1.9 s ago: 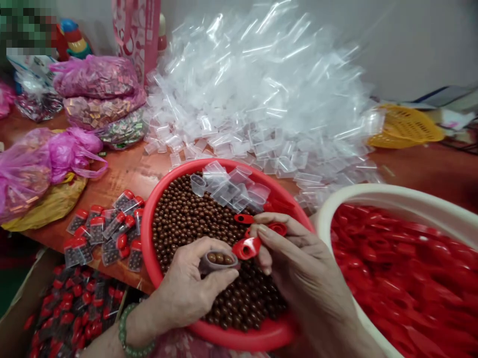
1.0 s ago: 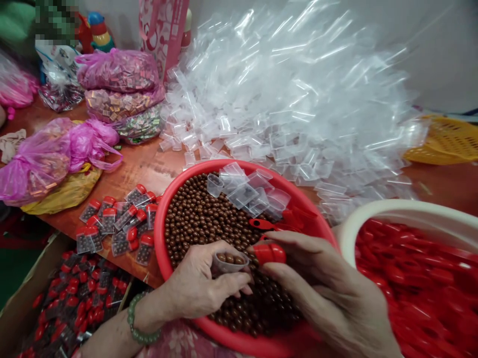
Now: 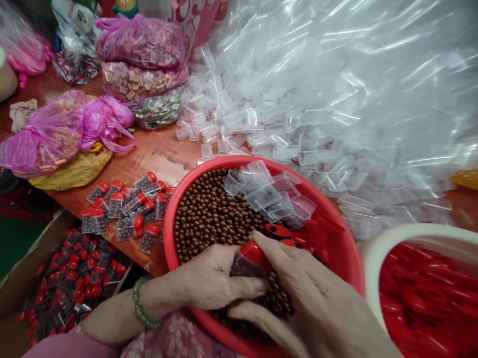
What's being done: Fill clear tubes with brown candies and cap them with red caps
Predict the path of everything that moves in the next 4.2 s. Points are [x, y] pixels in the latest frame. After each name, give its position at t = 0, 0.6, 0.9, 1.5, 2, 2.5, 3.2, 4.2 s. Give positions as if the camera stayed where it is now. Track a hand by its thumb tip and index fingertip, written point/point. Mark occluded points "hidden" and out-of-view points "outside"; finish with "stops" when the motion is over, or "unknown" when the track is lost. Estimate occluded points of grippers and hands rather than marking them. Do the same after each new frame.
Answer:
clear plastic tube: [245, 266] [247, 275] [240, 277] [104, 202] stops
red cap: [255, 254] [250, 262] [246, 265] [115, 198] stops
clear plastic tube: hidden hidden hidden hidden [247, 234] [245, 237] [243, 245] [246, 236]
left hand: [296, 298]/[260, 295] [328, 317]/[307, 327] [274, 288]/[270, 292] [160, 202]/[157, 185] [217, 233]/[228, 223] [202, 246]/[222, 216] [241, 259]/[243, 213] [259, 249]/[268, 241]
right hand: [241, 295]/[249, 237] [232, 285]/[255, 238] [259, 292]/[263, 238] [273, 211]/[283, 202] [253, 239]/[245, 237] [241, 242]/[236, 241] [264, 270]/[236, 233] [328, 247]/[314, 235]

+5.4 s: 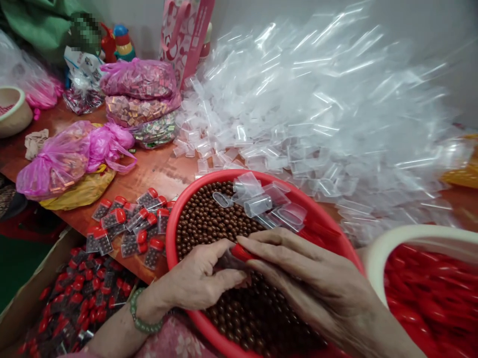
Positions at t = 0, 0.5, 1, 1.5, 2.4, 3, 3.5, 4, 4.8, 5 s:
clear plastic tube: [230, 262] [225, 257] [223, 257] [216, 256] [219, 252] [216, 254] [223, 273] hidden hidden hidden
red cap: [243, 253] [239, 248] [231, 246] [222, 246] [225, 240] [223, 245] [225, 256] hidden hidden hidden
left hand: [249, 276]/[258, 268] [245, 272]/[253, 266] [245, 267]/[241, 265] [241, 255]/[235, 264] [239, 245]/[242, 257] [248, 263]/[250, 265] [225, 236]/[242, 251] unknown
right hand: [255, 257]/[237, 252] [256, 258]/[241, 246] [225, 271]/[226, 243] [221, 263]/[219, 245] [210, 280]/[223, 221] [210, 263]/[213, 231] [219, 274]/[225, 242] [225, 271]/[217, 230] [235, 218]/[229, 220] [234, 230]/[226, 239]

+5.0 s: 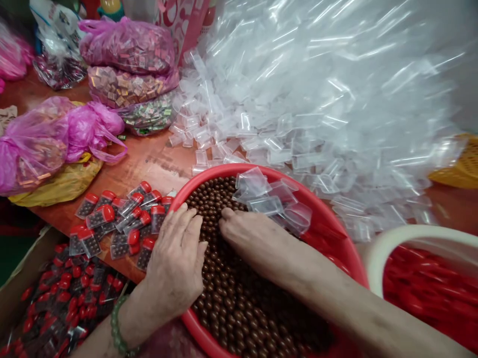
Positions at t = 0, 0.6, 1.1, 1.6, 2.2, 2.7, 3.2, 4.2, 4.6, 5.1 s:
clear plastic tube: [231, 221] [227, 243] [251, 265] [246, 279] [240, 275] [253, 276] [269, 289] [248, 309] [253, 298] [271, 298]
red cap: hidden hidden hidden hidden hidden hidden [302, 246] [287, 312] [299, 316] [327, 292]
left hand: [202, 242]/[203, 218] [233, 270]/[211, 216] [257, 275]/[251, 237] [257, 289]/[262, 250] [264, 287]/[260, 278] [273, 287]/[274, 265] [308, 313]/[289, 278] [323, 356]/[268, 306] [344, 346]/[271, 309] [342, 347]/[287, 299]
right hand: [235, 230]/[225, 239] [227, 260]/[209, 235] [265, 295]/[235, 264] [256, 298]/[250, 288] [292, 293]/[278, 284] [303, 249]/[301, 251] [298, 255]/[291, 244] [287, 321]/[292, 313] [293, 324]/[293, 299] [330, 293]/[308, 278]

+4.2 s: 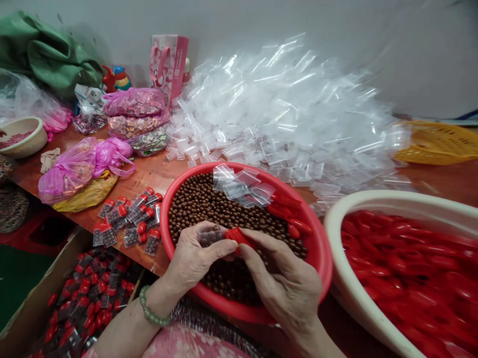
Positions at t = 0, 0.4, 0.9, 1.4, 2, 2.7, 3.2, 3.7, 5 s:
clear plastic tube: [211, 237] [215, 231] [226, 230] [224, 232] [223, 230] [225, 233] [226, 233] [225, 235] [226, 239]
red cap: [238, 238] [242, 236] [260, 221] [241, 221] [243, 207] [239, 219] [241, 210] [230, 220] [231, 229]
left hand: [244, 242]/[229, 240] [254, 234]/[231, 242] [254, 236]/[242, 235] [252, 237]/[239, 238] [222, 251]/[238, 222] [236, 229]/[239, 239] [232, 235]/[242, 232] [233, 241]/[241, 242] [231, 246]/[229, 245]
right hand: [241, 247]/[237, 234] [241, 244]/[237, 226] [260, 221]/[250, 217] [242, 227]/[234, 215] [243, 207]/[241, 203] [240, 219]/[230, 217] [246, 210]/[237, 204] [232, 225]/[230, 215] [231, 235]/[228, 221]

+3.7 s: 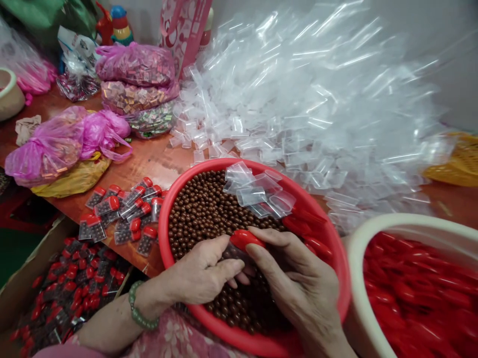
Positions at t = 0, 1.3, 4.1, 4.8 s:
left hand: [246, 265]/[255, 266] [242, 269]/[239, 267] [224, 236]/[212, 214] [243, 241]/[246, 220]
right hand: [248, 245]/[247, 234] [244, 256]/[244, 241] unknown

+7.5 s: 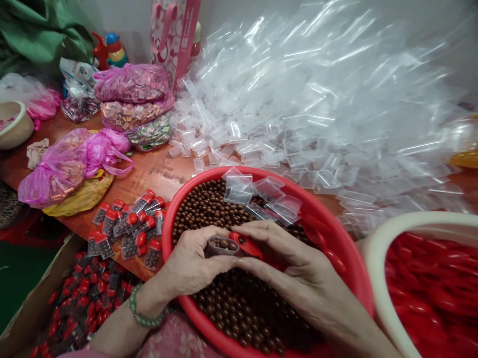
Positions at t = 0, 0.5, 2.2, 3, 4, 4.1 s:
clear plastic tube: [223, 247] [219, 256] [213, 251] [210, 248] [207, 247] [206, 246]
red cap: [246, 245] [225, 244] [237, 237] [217, 231] [208, 231] [208, 229]
left hand: [247, 264]/[241, 251] [263, 282]/[249, 270] [208, 223]/[233, 249] [197, 203]/[225, 249] [195, 200]/[222, 248] [194, 200]/[222, 247]
right hand: [241, 255]/[233, 233] [235, 253]/[226, 245] [241, 240]/[234, 235] [224, 239]/[213, 235] [210, 239]/[207, 251] [209, 237]/[207, 246]

